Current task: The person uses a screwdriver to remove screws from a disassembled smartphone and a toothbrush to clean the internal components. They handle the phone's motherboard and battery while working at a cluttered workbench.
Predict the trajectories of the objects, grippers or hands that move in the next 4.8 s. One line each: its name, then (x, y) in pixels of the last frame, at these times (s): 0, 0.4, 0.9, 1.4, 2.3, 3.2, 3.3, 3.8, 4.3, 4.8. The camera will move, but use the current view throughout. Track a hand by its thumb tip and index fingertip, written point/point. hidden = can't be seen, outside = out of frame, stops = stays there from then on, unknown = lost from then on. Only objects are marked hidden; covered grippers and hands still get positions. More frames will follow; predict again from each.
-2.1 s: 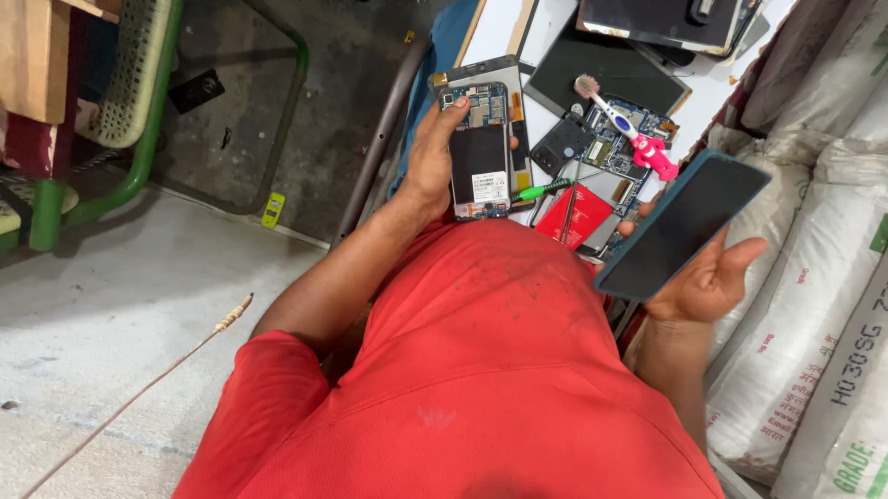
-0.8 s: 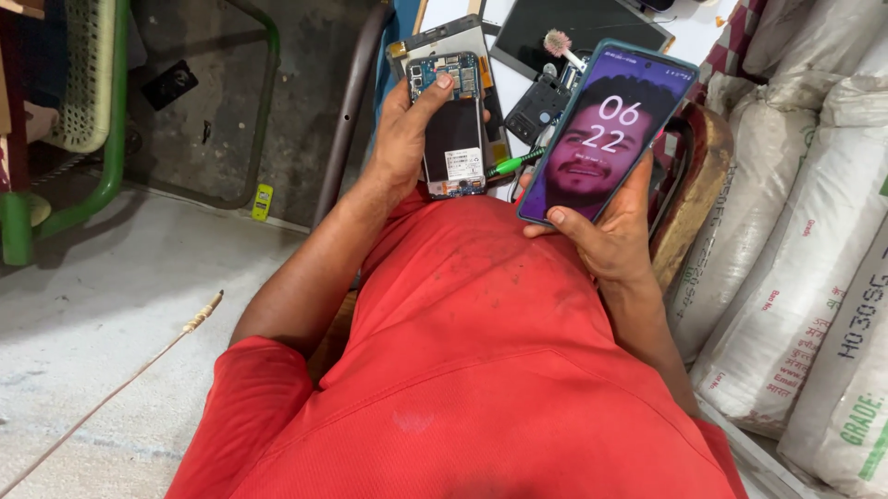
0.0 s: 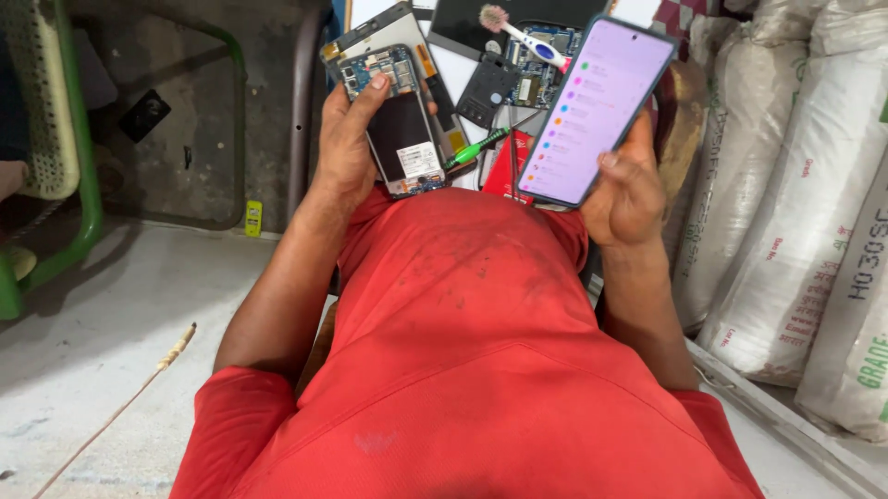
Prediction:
disassembled smartphone with exposed circuit board: (394, 121) (394, 117) (394, 120) (394, 118) (369, 125) (370, 133) (368, 134) (354, 134) (358, 132) (349, 124)
working smartphone in a blue case: (597, 112) (587, 123) (580, 123) (568, 126) (584, 178) (519, 194) stops
green and black screwdriver: (477, 148) (477, 148) (477, 148) (477, 148) (477, 148) (477, 148) (477, 148) (477, 148) (477, 148) (545, 142)
left hand: (381, 76)/(402, 69) (382, 76)/(403, 71) (381, 80)/(402, 73) (380, 79)/(401, 73) (315, 70)/(374, 57) (321, 81)/(367, 67) (320, 82)/(365, 71) (300, 83)/(344, 63) (304, 80)/(349, 58) (300, 71)/(337, 61)
right hand: (610, 151)/(614, 73) (635, 119)/(602, 87) (612, 139)/(593, 91) (579, 172)/(583, 94) (619, 165)/(611, 134) (589, 181)/(575, 171) (607, 155)/(600, 148) (566, 185)/(581, 155) (467, 194)/(458, 154) (444, 161)/(418, 139)

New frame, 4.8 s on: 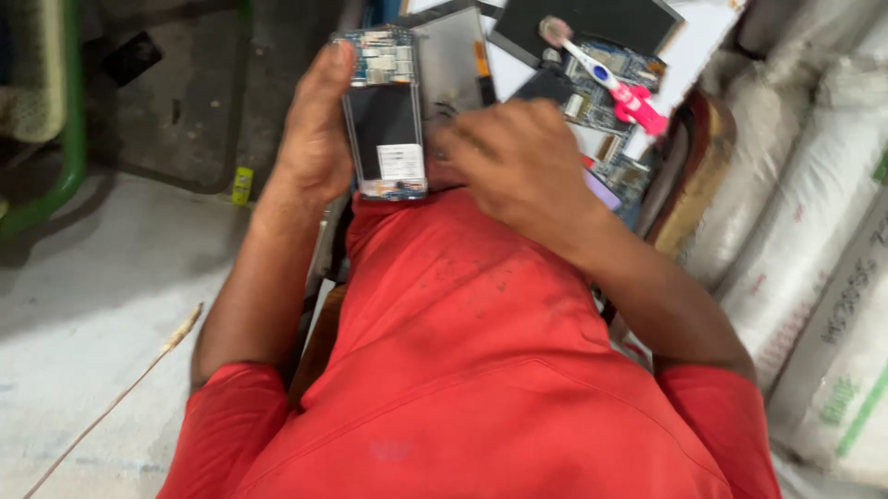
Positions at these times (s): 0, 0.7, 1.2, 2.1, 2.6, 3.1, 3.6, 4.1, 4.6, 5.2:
disassembled smartphone with exposed circuit board: (383, 114) (259, 86) (458, 146) (448, 143) (509, 158) (506, 148) (510, 155) (506, 156) (504, 155) (480, 157)
green and black screwdriver: (577, 160) (658, 162) (650, 154) (671, 135) (669, 85) (650, 79) (650, 155) (652, 162) (624, 165) (652, 146)
left hand: (342, 51)/(377, 45) (232, 62)/(231, 49) (460, 97)/(462, 64) (453, 110)/(463, 89) (525, 147)/(536, 117) (524, 140)/(527, 116) (517, 134)/(522, 113) (501, 114)/(517, 102) (501, 114)/(519, 103) (498, 131)/(463, 38)
right hand: (476, 164)/(454, 139) (631, 174)/(741, 135) (626, 146)/(724, 151) (651, 129)/(746, 125) (650, 93)/(755, 55) (639, 83)/(742, 40) (610, 143)/(764, 148) (611, 145)/(776, 155) (587, 143)/(740, 154) (623, 127)/(795, 133)

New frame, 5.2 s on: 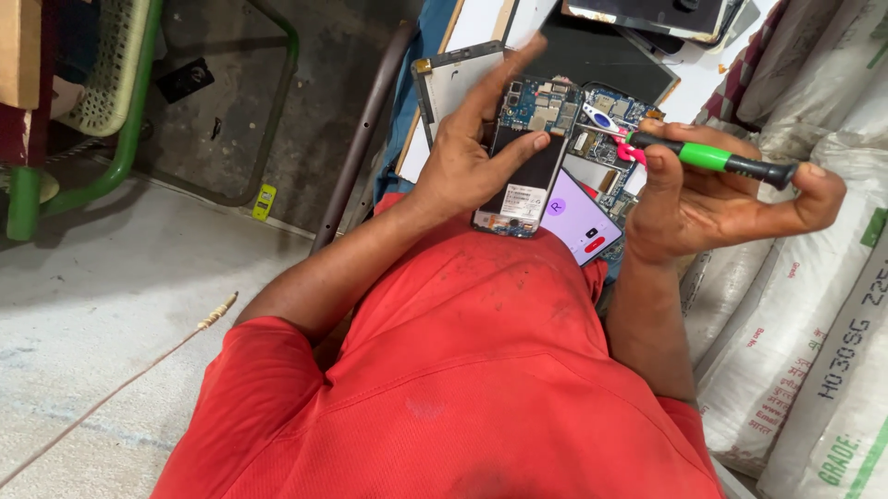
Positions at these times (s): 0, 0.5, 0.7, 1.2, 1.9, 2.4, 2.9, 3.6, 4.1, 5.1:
disassembled smartphone with exposed circuit board: (526, 157) (530, 163) (530, 164) (532, 166) (519, 170) (531, 165) (528, 168) (520, 170) (530, 172) (522, 197)
green and black screwdriver: (691, 154) (655, 139) (648, 136) (637, 135) (591, 107) (599, 118) (613, 122) (602, 134) (607, 122) (611, 130)
left hand: (545, 137)/(534, 50) (551, 137)/(546, 59) (555, 143)/(550, 64) (559, 148)/(555, 72) (548, 143)/(539, 71) (549, 145)/(539, 74) (548, 143)/(538, 70) (542, 146)/(531, 74) (551, 145)/(537, 81) (544, 167)/(530, 103)
right hand: (660, 143)/(805, 164) (613, 135)/(745, 164) (605, 133)/(738, 156) (598, 135)/(718, 155) (568, 128)/(665, 112) (561, 131)/(660, 127) (591, 137)/(689, 131) (569, 153)/(685, 145) (590, 132)/(696, 132) (584, 137)/(682, 132)

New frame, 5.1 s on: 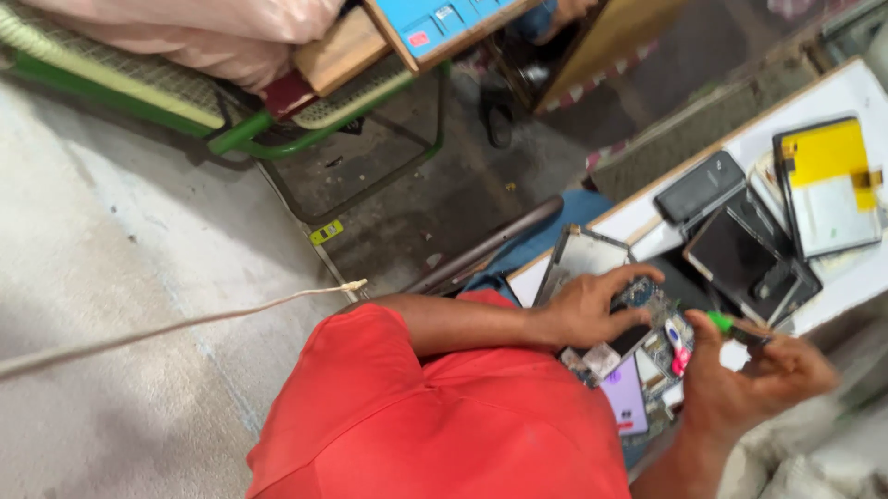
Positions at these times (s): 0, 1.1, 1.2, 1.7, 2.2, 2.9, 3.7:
disassembled smartphone with exposed circuit board: (617, 330) (629, 301) (631, 307) (639, 317) (627, 295) (621, 294) (618, 301)
green and black screwdriver: (717, 320) hidden hidden (723, 313) (771, 395) (724, 385) (723, 376)
left hand: (649, 318)/(659, 271) (660, 284)/(654, 270) (658, 291)/(654, 271) (659, 307)/(671, 267) (652, 274)/(647, 265) (639, 268)/(634, 272) (642, 284)/(632, 285)

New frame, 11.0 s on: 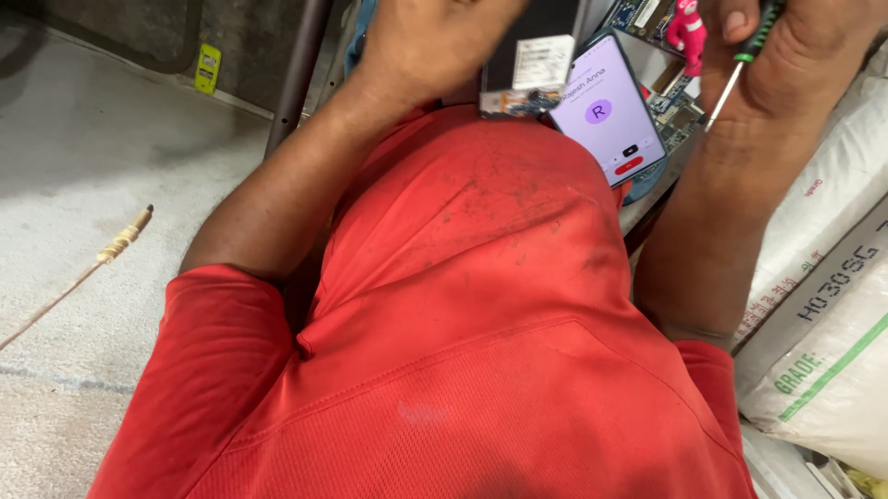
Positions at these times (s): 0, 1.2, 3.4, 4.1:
disassembled smartphone with exposed circuit board: (534, 21) hidden (558, 72) (547, 69)
green and black screwdriver: (753, 42) (733, 42) hidden outside
right hand: outside/(764, 6) (695, 12)/(715, 18) outside (676, 22)/outside

